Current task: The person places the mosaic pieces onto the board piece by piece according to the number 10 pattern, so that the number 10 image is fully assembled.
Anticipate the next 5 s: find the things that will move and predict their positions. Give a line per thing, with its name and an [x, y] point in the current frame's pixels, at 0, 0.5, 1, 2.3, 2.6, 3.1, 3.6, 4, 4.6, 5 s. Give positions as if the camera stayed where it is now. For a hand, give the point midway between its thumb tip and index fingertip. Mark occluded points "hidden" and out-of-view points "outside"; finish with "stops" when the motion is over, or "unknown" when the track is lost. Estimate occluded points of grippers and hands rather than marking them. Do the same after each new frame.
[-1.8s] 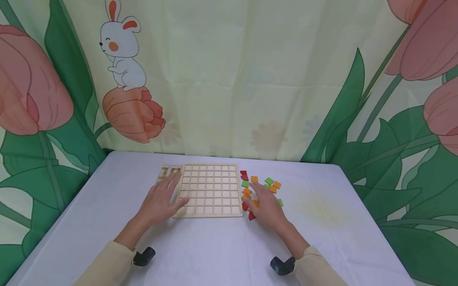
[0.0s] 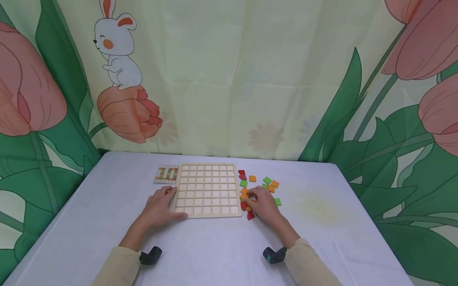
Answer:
orange square tile: [244, 196] [244, 195] [240, 192] [210, 181] [206, 180] [199, 178] [192, 177] [188, 176] [185, 175] [183, 175]
right hand: [247, 198] [246, 196] [241, 193] [213, 182] [209, 181] [202, 179] [196, 178] [192, 177] [189, 176] [187, 175]

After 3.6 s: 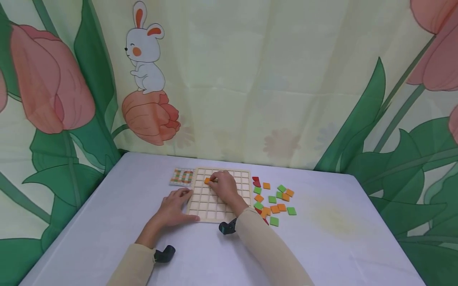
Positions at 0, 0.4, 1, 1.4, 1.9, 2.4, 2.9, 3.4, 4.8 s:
orange square tile: [208, 180] [204, 179] [200, 178] stops
right hand: [211, 182] [207, 181] [203, 179] [202, 179] [202, 179] [210, 178] [227, 182] [244, 185] [258, 190]

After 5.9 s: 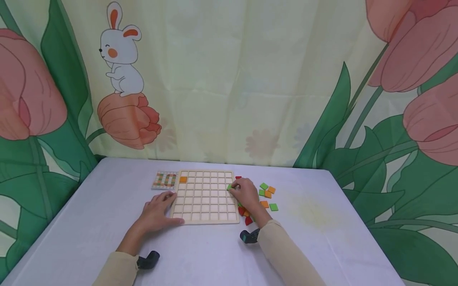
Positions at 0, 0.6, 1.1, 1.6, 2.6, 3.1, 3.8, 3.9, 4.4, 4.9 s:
green square tile: [230, 188] [219, 185] [211, 184] [201, 183] [190, 180] stops
right hand: [231, 189] [221, 187] [213, 185] [204, 185] [193, 182] [192, 184] [205, 186] [209, 188] [230, 190] [241, 195]

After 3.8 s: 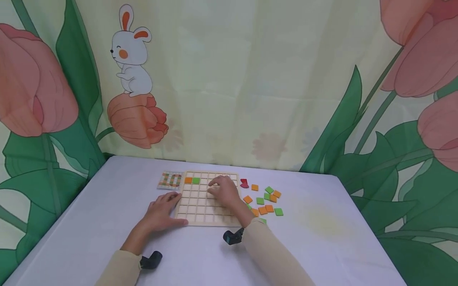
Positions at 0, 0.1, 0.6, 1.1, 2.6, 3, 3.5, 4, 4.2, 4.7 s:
orange square tile: [248, 199] [248, 199] [248, 199] [248, 199] [244, 194] [238, 193] [230, 193] [221, 192] [217, 191] [209, 191]
right hand: [210, 188] [214, 189] [235, 193] [246, 198] [246, 196] [241, 195] [233, 194] [224, 194] [221, 193] [212, 192]

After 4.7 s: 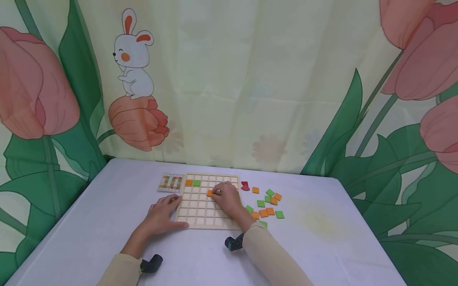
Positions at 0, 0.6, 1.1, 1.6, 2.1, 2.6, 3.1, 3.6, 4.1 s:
orange square tile: [210, 193] [201, 192] [196, 191] stops
right hand: [213, 195] [204, 195] [200, 194] [199, 194] [199, 193] [204, 194] [217, 198] [227, 202] [238, 204]

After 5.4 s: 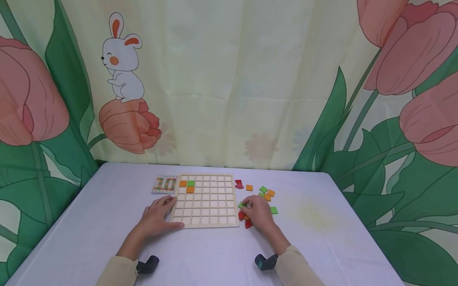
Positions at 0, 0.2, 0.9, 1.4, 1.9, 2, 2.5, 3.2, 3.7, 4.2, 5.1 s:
green square tile: [242, 205] [241, 203] [231, 200] [222, 200] [214, 199] [212, 199] [204, 199] [196, 199] [191, 198] stops
right hand: [243, 207] [242, 206] [233, 202] [224, 202] [216, 201] [215, 201] [206, 201] [198, 201] [193, 200] [190, 199] [199, 200]

